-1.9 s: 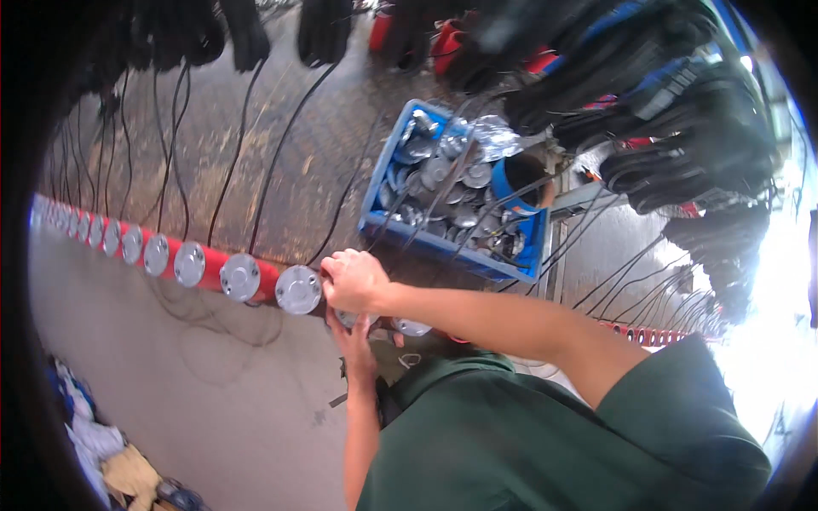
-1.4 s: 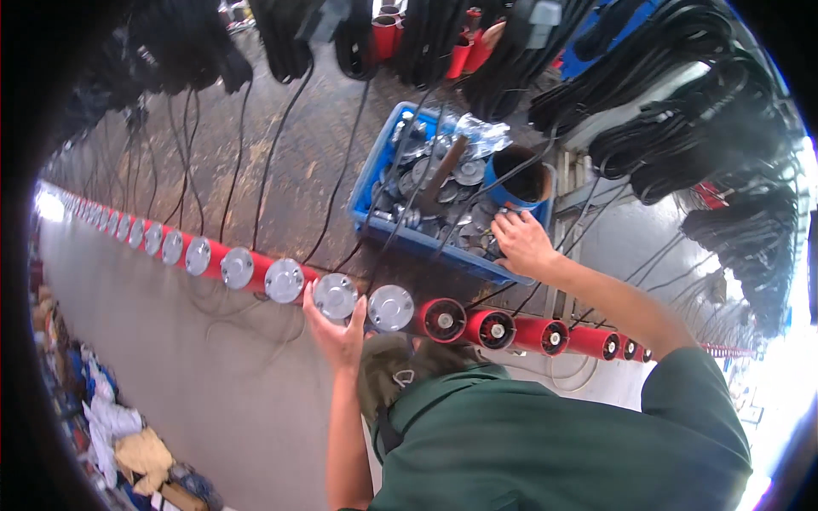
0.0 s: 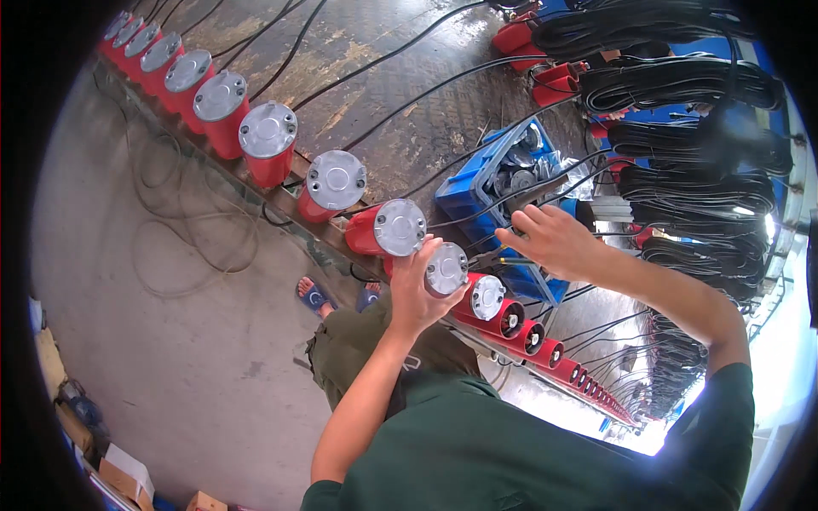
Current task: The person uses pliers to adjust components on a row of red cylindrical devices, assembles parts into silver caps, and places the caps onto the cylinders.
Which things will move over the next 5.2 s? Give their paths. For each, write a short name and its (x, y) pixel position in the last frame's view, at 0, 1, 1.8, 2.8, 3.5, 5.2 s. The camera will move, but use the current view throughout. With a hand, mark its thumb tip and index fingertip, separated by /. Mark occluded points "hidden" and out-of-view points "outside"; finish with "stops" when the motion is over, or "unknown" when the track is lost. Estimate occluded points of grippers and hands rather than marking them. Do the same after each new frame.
green-handled pliers: (501, 254) (496, 277) (500, 278) (492, 281) (502, 257) (480, 235)
right hand: (537, 252)/(506, 233) (526, 324)/(515, 314) (534, 311)/(526, 293) (515, 288)/(499, 302) (544, 305)/(530, 284) (530, 219)/(499, 209)

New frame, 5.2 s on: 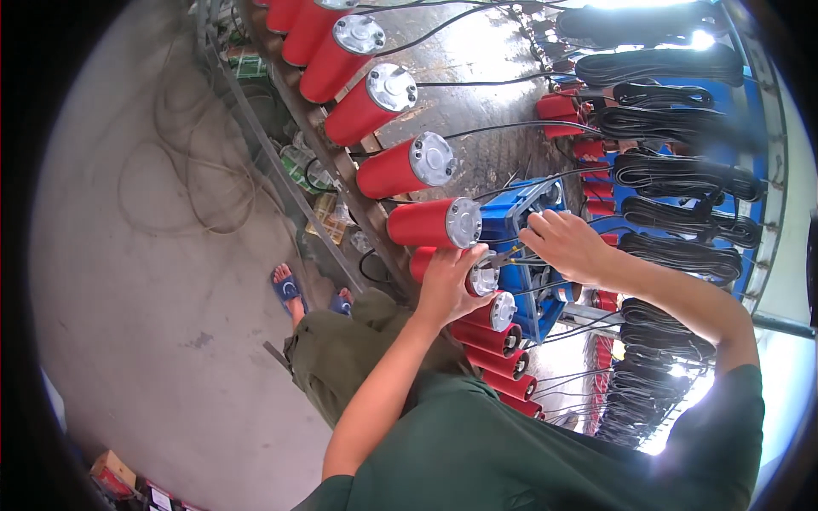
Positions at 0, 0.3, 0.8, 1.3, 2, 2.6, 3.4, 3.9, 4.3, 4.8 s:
green-handled pliers: (507, 257) (502, 275) (502, 288) (488, 285) (535, 328) hidden hidden hidden hidden hidden
round silver cap: hidden hidden hidden hidden hidden (502, 271) (539, 297) (566, 330) (571, 322) (566, 326)
left hand: (490, 290)/(484, 245) (486, 293)/(484, 248) (487, 295)/(483, 250) (477, 294)/(476, 251) (516, 309)/(526, 292) (507, 267)/(501, 258) (547, 283)/(546, 283) (564, 345)/(571, 308) (566, 342)/(578, 291) (567, 333)/(570, 302)
right hand: (550, 254)/(532, 237) (541, 303)/(533, 289) (525, 330)/(522, 322) (504, 285)/(498, 294) (529, 357)/(541, 336) (523, 313)/(547, 292) (581, 289)/(584, 289) (583, 324)/(588, 317) (555, 337)/(558, 336) (550, 281)/(549, 275)

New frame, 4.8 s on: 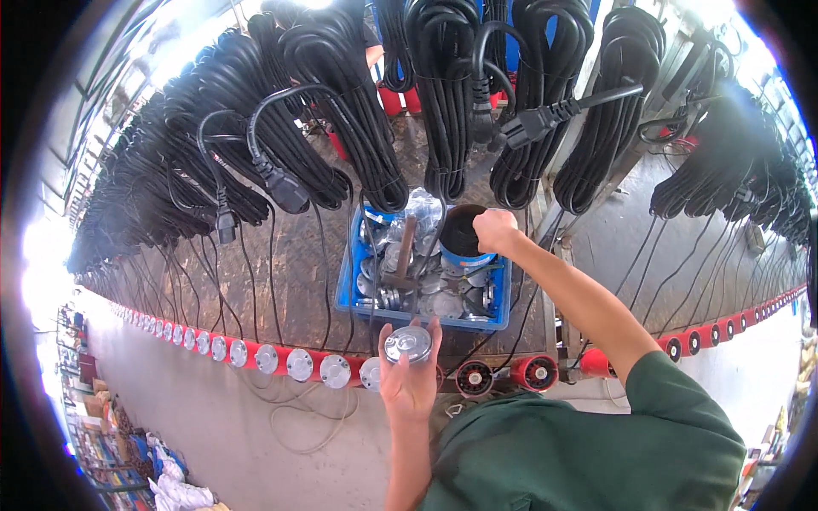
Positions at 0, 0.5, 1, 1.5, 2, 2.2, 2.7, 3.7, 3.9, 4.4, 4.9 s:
round silver cap: (408, 345) (387, 408) (391, 415) (391, 418) (395, 421) (394, 422) (394, 417) (428, 396) (439, 377) (428, 380) (431, 378)
left hand: (403, 357)/(391, 324) (378, 411)/(368, 388) (387, 416)/(377, 398) (388, 418)/(377, 401) (391, 418)/(382, 402) (389, 419)/(382, 403) (387, 412)/(381, 398) (427, 412)/(414, 393) (448, 406)/(400, 375) (445, 396)/(397, 366) (446, 393)/(406, 365)
right hand: (487, 241)/(485, 234) (494, 240)/(490, 235) (488, 230)/(485, 224) (480, 232)/(481, 227) (442, 359)/(443, 357) (436, 382)/(427, 371) (438, 384)/(423, 370) (447, 402)/(443, 384) (451, 376)/(452, 362) (442, 377)/(440, 363) (456, 368)/(450, 353)

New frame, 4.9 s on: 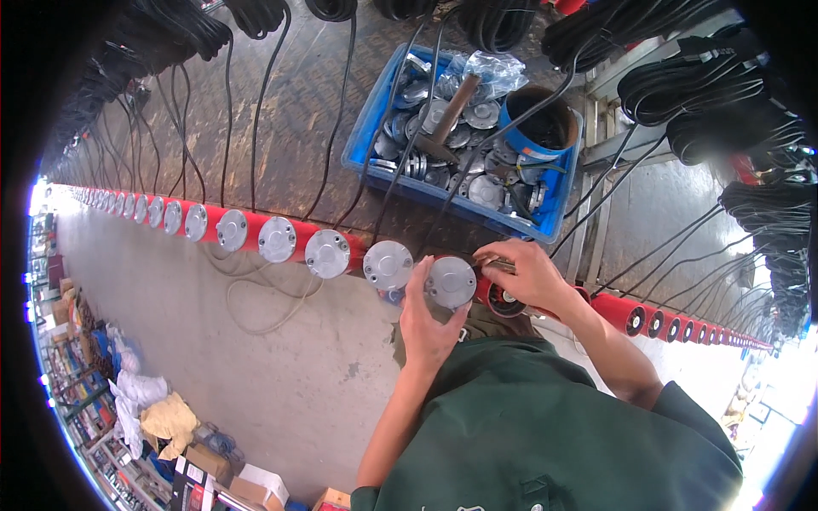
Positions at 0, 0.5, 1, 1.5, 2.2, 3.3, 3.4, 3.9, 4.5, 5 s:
green-handled pliers: (533, 167) (533, 167) (533, 167) (533, 167) (533, 167) (533, 167) (533, 167) (533, 169) (534, 170) (516, 263)
round silver cap: (450, 281) (451, 281) (451, 280) (452, 277) (483, 286) (412, 274) (395, 276) (406, 275) (463, 269) (476, 275)
left hand: (464, 305)/(424, 259) (462, 303)/(444, 271) (463, 302)/(448, 274) (467, 304)/(443, 268) (484, 295)/(455, 262) (415, 285)/(413, 272) (407, 286)/(409, 274) (440, 285)/(393, 263) (481, 288)/(437, 245) (491, 291)/(456, 250)
right hand: (484, 275)/(479, 254) (477, 285)/(470, 265) (477, 284)/(469, 265) (463, 256)/(462, 243) (457, 236)/(454, 236) (456, 273)/(447, 255) (473, 267)/(462, 254) (513, 211)/(530, 169) (528, 195)/(539, 179) (580, 274)/(533, 245)

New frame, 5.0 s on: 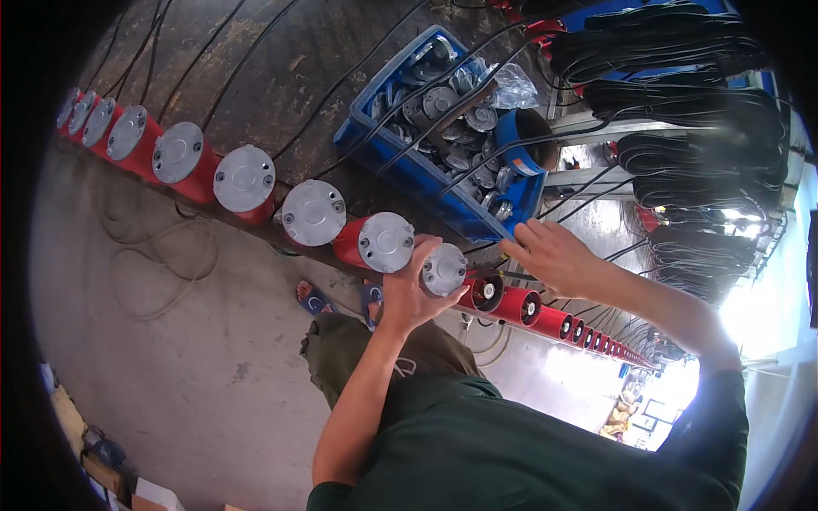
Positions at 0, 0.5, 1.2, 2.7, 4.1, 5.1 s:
green-handled pliers: (496, 262) (496, 289) (518, 213) hidden (505, 179) (505, 179)
round silver cap: (444, 270) (448, 269) hidden (413, 265) stops
round silver cap: hidden hidden hidden (447, 165) (525, 246) (472, 309)
left hand: (461, 287)/(440, 240) (465, 287)/(442, 239) (481, 270)/(480, 230) (452, 179)/(444, 146) (530, 277)/(505, 202) (458, 327)/(444, 272)
right hand: (542, 279)/(511, 247) (508, 337)/(501, 327) (523, 246)/(529, 215) (526, 110)/(523, 105) (529, 264)/(533, 252) (541, 150)/(537, 149)

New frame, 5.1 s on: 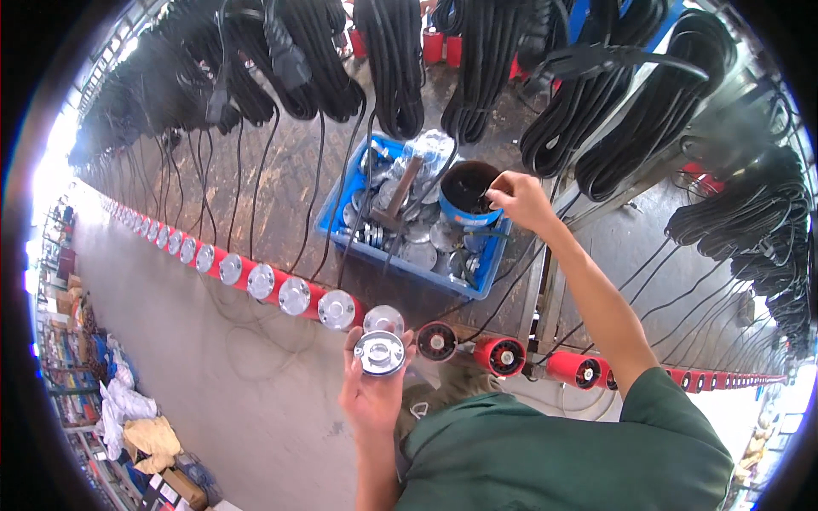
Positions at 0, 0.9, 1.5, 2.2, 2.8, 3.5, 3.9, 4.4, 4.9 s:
round silver cap: (380, 353) (382, 376) (398, 373) (439, 344) (441, 342) (440, 344) (440, 344) (441, 342) (449, 347)
left hand: (353, 362)/(355, 325) (361, 381)/(360, 353) (380, 375)/(385, 350) (455, 365)/(409, 323) (454, 362)/(417, 322) (449, 362)/(435, 333) (449, 363)/(436, 334) (450, 362)/(439, 336) (448, 351)/(427, 333)
right hand: (490, 194)/(491, 194) (442, 353)/(435, 333) (444, 370)/(434, 345) (456, 342)/(458, 331) (464, 334)/(463, 327) (464, 346)/(460, 332) (463, 344)/(458, 334) (463, 335)/(457, 328) (427, 307)/(431, 310)

